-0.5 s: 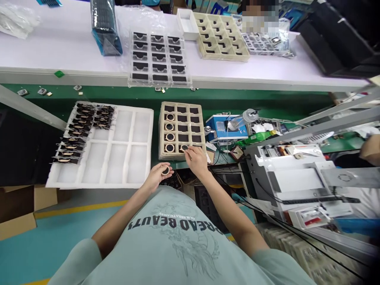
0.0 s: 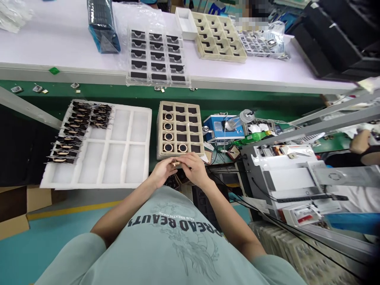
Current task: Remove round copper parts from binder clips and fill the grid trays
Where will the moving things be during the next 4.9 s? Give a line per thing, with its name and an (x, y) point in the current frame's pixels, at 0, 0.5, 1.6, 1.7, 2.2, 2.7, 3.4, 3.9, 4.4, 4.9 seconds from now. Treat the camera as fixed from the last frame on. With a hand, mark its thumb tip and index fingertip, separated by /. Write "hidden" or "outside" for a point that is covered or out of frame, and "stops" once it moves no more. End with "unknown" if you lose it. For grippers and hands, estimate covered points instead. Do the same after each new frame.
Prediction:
round copper watch case: (176, 163) (168, 109) (169, 103) stops
round copper watch case: hidden hidden hidden hidden hidden (183, 162) (196, 162) (195, 164) (183, 169) (191, 182)
round copper watch case: hidden hidden hidden hidden hidden (172, 157) (184, 157) (183, 159) (171, 163) (181, 171)
left hand: (174, 156)/(179, 158) (154, 173)/(156, 173) (96, 127)/(98, 124) (97, 126)/(98, 124) (113, 120)/(107, 120) (181, 162)/(176, 158) (194, 163)/(188, 156) (192, 165)/(186, 160) (180, 169)/(173, 161) (187, 182)/(185, 167)
right hand: (181, 163)/(174, 160) (169, 104)/(167, 107) (170, 149)/(168, 148) (166, 160)/(163, 159) (165, 165)/(163, 161) (187, 163)/(184, 167) (190, 176)/(192, 179) (177, 180)/(181, 186) (184, 173)/(184, 172) (202, 166)/(195, 164)

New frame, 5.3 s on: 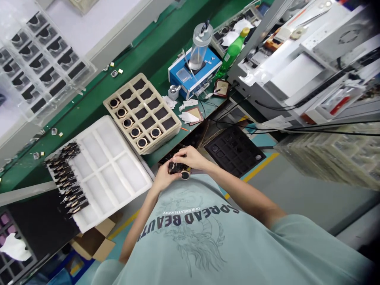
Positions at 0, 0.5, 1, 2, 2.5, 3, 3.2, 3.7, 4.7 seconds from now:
round copper watch case: (185, 174) (173, 164) (218, 130) (178, 127) (150, 129) (149, 129) (148, 124) stops
round copper watch case: (173, 168) (163, 164) (188, 135) (167, 164) (154, 176) (149, 170) (147, 166) (140, 164) (145, 120)
left hand: (183, 175)/(181, 162) (173, 165)/(167, 160) (198, 134)/(194, 135) (173, 160)/(171, 160) (155, 175)/(155, 174) (141, 168)/(143, 169) (138, 167)/(140, 168) (132, 164)/(134, 165) (75, 160)/(73, 162)
right hand: (172, 160)/(173, 162) (179, 165)/(179, 150) (210, 134)/(215, 124) (176, 125)/(174, 126) (148, 131)/(146, 130) (148, 133)/(146, 133) (147, 146)/(141, 140) (138, 171)/(131, 173) (140, 126)/(141, 129)

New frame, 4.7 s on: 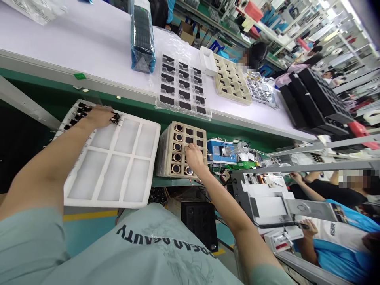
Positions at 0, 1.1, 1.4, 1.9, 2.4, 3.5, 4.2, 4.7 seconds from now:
round copper watch case: (115, 119) (203, 180) (209, 189) (209, 189) (196, 188) (194, 212) (214, 195) (249, 210)
round copper watch case: hidden (192, 176) (202, 183) (202, 185) (191, 183) (190, 204) (208, 189) (214, 183)
left hand: (113, 120)/(109, 119) (201, 186)/(196, 179) (212, 192)/(202, 182) (210, 192)/(201, 184) (197, 190)/(189, 181) (194, 213)/(191, 196) (215, 193)/(208, 189) (219, 190)/(217, 183)
right hand: (190, 152)/(185, 153) (203, 187)/(198, 190) (205, 197)/(204, 194) (193, 202)/(191, 203) (181, 201)/(183, 197) (202, 197)/(196, 196) (211, 198)/(213, 190) (248, 209)/(244, 204)

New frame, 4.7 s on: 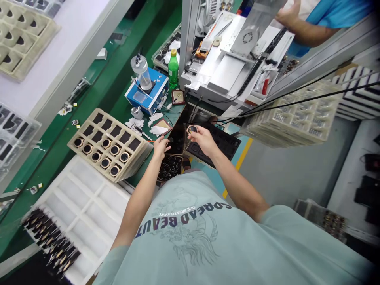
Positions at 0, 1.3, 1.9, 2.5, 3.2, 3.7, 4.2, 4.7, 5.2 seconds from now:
round copper watch case: (192, 130) (105, 147) (100, 141) stops
round copper watch case: (161, 142) (137, 184) (127, 163) (114, 123) (106, 133) (92, 132) stops
round copper watch case: hidden hidden hidden hidden hidden hidden (121, 173) (133, 166) (143, 167)
round copper watch case: hidden hidden hidden hidden hidden hidden hidden (121, 175) (133, 172)
left hand: (169, 140)/(165, 136) (113, 205)/(115, 202) (98, 199)/(104, 194) (71, 281)/(74, 274) unknown
right hand: (189, 132)/(188, 128) (106, 151)/(102, 153) (106, 182)/(103, 184) (95, 138)/(96, 137) (87, 150)/(78, 155) (85, 163)/(85, 161) (119, 166)/(128, 173) (142, 170)/(147, 174) (148, 186)/(151, 182)

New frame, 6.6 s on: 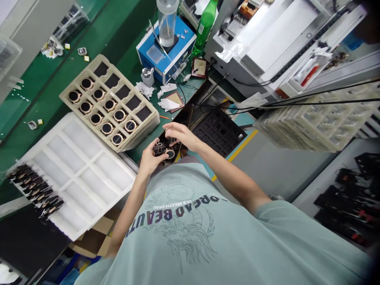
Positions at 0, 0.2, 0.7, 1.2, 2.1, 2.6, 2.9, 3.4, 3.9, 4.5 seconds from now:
round copper watch case: (170, 154) (174, 159) (153, 167) (171, 146) (218, 105) (169, 115) (136, 148) (142, 124) (141, 124) (139, 110)
round copper watch case: (159, 149) (164, 153) (144, 172) (161, 147) (161, 154) (160, 159) (139, 161) (139, 153) (140, 162) (140, 156)
left hand: (169, 157)/(162, 140) (174, 161)/(172, 146) (154, 169)/(148, 163) (171, 144)/(166, 141) unknown
right hand: (163, 134)/(161, 132) (160, 150)/(161, 151) (168, 158)/(171, 155) (172, 151)/(164, 141) (218, 100)/(214, 100) (166, 115)/(165, 112) (132, 148)/(134, 143) (137, 127)/(136, 127) (143, 126)/(141, 128) (139, 158)/(129, 161)

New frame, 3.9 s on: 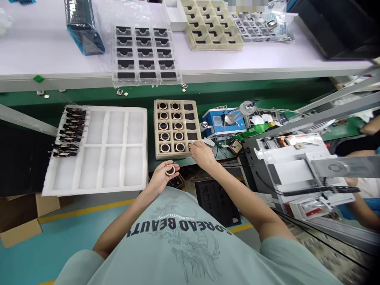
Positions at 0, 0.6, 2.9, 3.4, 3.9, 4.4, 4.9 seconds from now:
round copper watch case: (192, 146) (199, 138) stops
round copper watch case: (170, 170) (178, 167) (219, 130) stops
copper watch cases in black binder clips: hidden hidden (209, 153) (211, 152) (216, 155) (209, 151) (181, 158)
left hand: (174, 166)/(172, 163) (177, 160)/(181, 158) unknown
right hand: (194, 149)/(189, 149) (183, 168)/(175, 164) (219, 153)/(214, 156) (210, 165)/(212, 164) (210, 176)/(207, 168) (206, 176)/(205, 180) (193, 186)/(194, 185)

